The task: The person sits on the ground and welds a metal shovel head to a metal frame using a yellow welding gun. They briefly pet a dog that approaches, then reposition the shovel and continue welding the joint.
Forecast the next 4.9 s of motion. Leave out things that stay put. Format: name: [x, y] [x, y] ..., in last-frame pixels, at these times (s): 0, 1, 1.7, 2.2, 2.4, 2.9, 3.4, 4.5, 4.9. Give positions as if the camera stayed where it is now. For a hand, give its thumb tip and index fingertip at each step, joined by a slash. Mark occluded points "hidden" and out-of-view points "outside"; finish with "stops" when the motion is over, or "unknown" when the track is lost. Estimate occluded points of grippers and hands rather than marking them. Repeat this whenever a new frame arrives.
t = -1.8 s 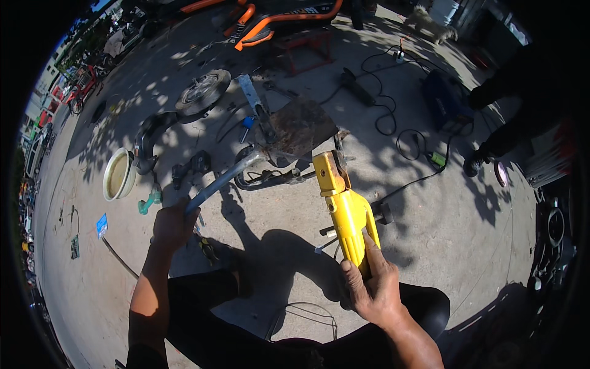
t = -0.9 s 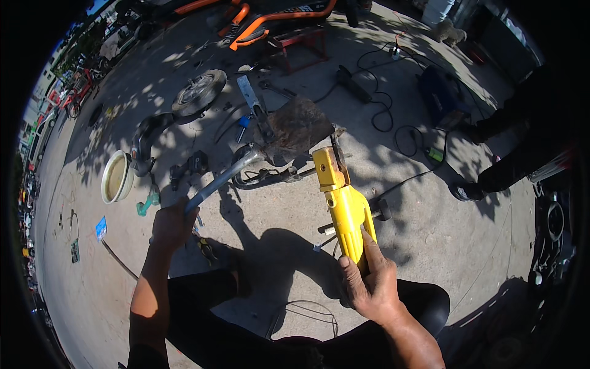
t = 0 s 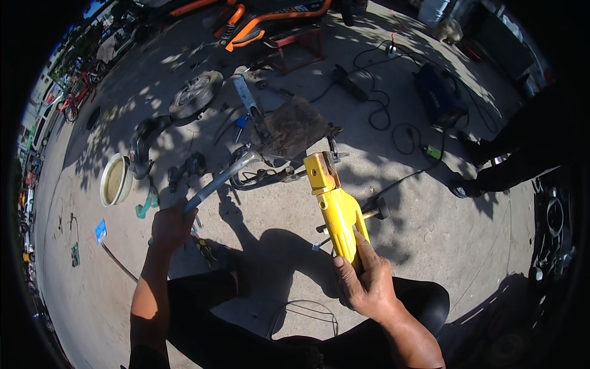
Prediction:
rusty metal shovel with ground clamp attached: [270, 143] [257, 147] [243, 139] [251, 137] [252, 136] [255, 139] stops
yellow welding electrode holder: [339, 211] [358, 209] [340, 227] [346, 223] [346, 219] [345, 218] [344, 218] stops
left hand: [195, 211]/[185, 208] [183, 216]/[174, 213] [178, 208]/[170, 208] [183, 206]/[173, 204] stops
right hand: [339, 260]/[352, 234] [357, 266]/[365, 237] [337, 288]/[354, 247] [344, 282]/[358, 248] [343, 280]/[356, 247] [343, 277]/[356, 246] [341, 277]/[356, 243] stops

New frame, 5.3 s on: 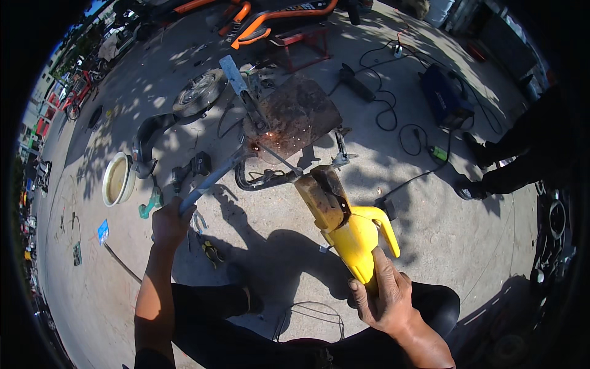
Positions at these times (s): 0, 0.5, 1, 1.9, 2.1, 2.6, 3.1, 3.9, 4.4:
yellow welding electrode holder: [350, 232] [358, 222] [355, 225] [369, 220] [361, 221] [354, 225] [355, 224] [352, 225] [362, 222]

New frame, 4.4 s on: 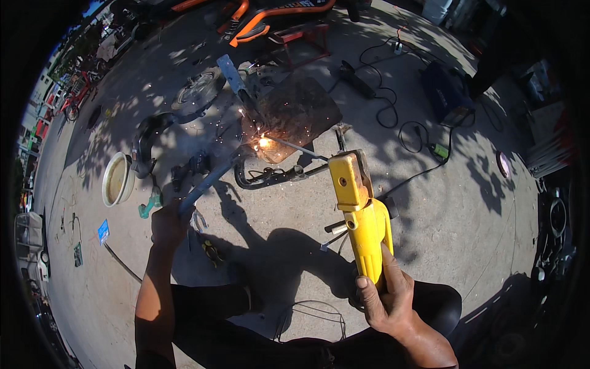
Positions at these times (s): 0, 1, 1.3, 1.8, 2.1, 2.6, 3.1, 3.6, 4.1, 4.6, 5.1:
rusty metal shovel with ground clamp attached: [264, 136] [263, 135] [263, 135] [263, 135] [262, 135] [262, 134] [257, 132] [248, 136] [236, 134] [239, 133] [254, 127]
yellow welding electrode holder: [364, 220] [356, 223] [354, 225] [353, 225] [353, 225] [363, 221] [371, 226] [381, 249] [383, 270] [378, 269] [377, 252]
left hand: [192, 207]/[181, 206] [191, 208]/[180, 206] [192, 207]/[181, 207] [192, 208]/[181, 207] [193, 207]/[180, 204] [191, 206]/[180, 206] [188, 207]/[178, 206] [180, 214]/[172, 212] [177, 210]/[168, 212] [177, 210]/[169, 211] [186, 207]/[176, 207]
right hand: [357, 283]/[376, 244] [354, 283]/[370, 245] [354, 284]/[369, 246] [352, 285]/[367, 248] [351, 284]/[365, 249] [357, 281]/[375, 244] [360, 287]/[377, 248] [365, 302]/[378, 259] [362, 312]/[372, 268] [362, 311]/[372, 267] [361, 299]/[375, 259]

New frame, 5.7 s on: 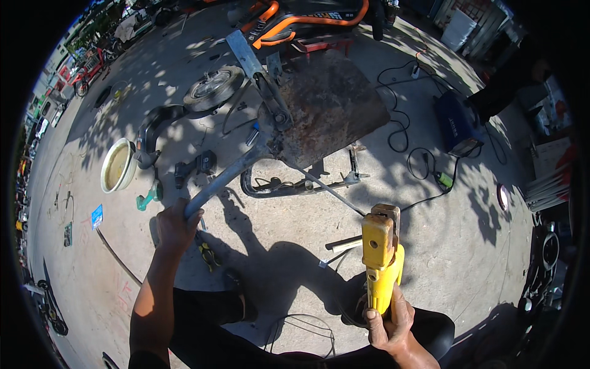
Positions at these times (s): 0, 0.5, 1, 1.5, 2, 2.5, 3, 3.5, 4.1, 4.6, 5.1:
rusty metal shovel with ground clamp attached: [285, 138] [284, 138] [285, 140] [287, 140] [287, 139] [287, 137] [274, 137] [238, 110] [258, 125] [279, 148] [301, 156]
yellow welding electrode holder: [382, 265] [380, 263] [379, 262] [376, 260] [375, 259] [400, 259] [400, 244] [415, 230] [451, 224] [488, 231] [489, 240]
left hand: [201, 212]/[189, 206] [200, 211]/[190, 205] [201, 211]/[190, 204] [202, 212]/[191, 206] [201, 212]/[192, 205] [201, 212]/[190, 204] [194, 206]/[183, 204] [180, 194]/[170, 193] [190, 199]/[182, 194] [206, 219]/[191, 215] [206, 230]/[192, 220]
right hand: [366, 310]/[390, 276] [365, 310]/[390, 275] [365, 308]/[385, 276] [362, 307]/[384, 275] [366, 306]/[385, 272] [382, 311]/[381, 279] [400, 295]/[379, 276] [389, 268]/[387, 262] [422, 246]/[423, 245] [475, 233]/[470, 233] [472, 263]/[464, 246]

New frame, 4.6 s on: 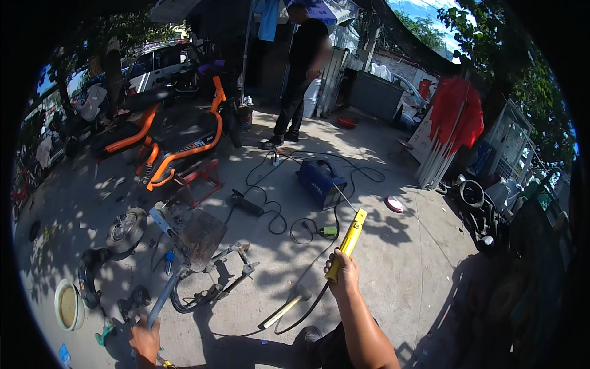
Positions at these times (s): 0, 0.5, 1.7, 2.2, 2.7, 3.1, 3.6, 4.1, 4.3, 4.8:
rusty metal shovel with ground clamp attached: [187, 262] [202, 263] [232, 288] [243, 282] [250, 277] [246, 273] [210, 258] [175, 237] [183, 238] [194, 233]
yellow welding electrode holder: [348, 243] [339, 248] [340, 304] [335, 251] [334, 251] [331, 251] [329, 252] [320, 251] [328, 256] [344, 250]
left hand: [157, 322]/[146, 322] [159, 329]/[148, 325] [167, 320]/[153, 321] [170, 322]/[155, 321] [172, 325]/[154, 320] [169, 326]/[153, 320] [168, 326]/[161, 324] [161, 314]/[168, 328] [172, 319]/[177, 328] [174, 314]/[173, 318]
right hand: [337, 251]/[336, 253] [334, 269]/[328, 263] [355, 280]/[339, 280] [333, 273]/[325, 271] [332, 271]/[325, 268] [329, 271]/[322, 269] [322, 276]/[320, 272] [311, 275]/[312, 273] [319, 281]/[318, 275] [333, 272]/[331, 267]

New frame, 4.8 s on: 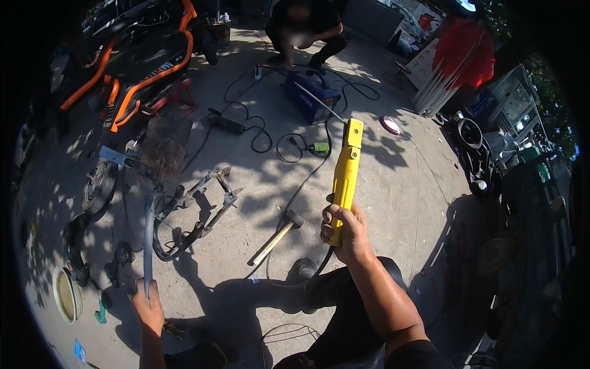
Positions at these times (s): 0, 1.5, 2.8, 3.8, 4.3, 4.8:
rusty metal shovel with ground clamp attached: [157, 177] [301, 224] [280, 223] [281, 224] [283, 231] [286, 230]
yellow welding electrode holder: [346, 177] [416, 275] [348, 277] [340, 262] [341, 256] [338, 264]
left hand: [152, 283]/[153, 287] [269, 269]/[265, 266] [254, 259]/[248, 253] [255, 261]/[250, 255] [258, 263]/[251, 258] [258, 265]/[253, 259]
right hand: [333, 208]/[329, 200] [402, 285]/[402, 284] [347, 283]/[345, 290] [344, 274]/[344, 273] [344, 272]/[348, 268] [337, 287]/[342, 279]

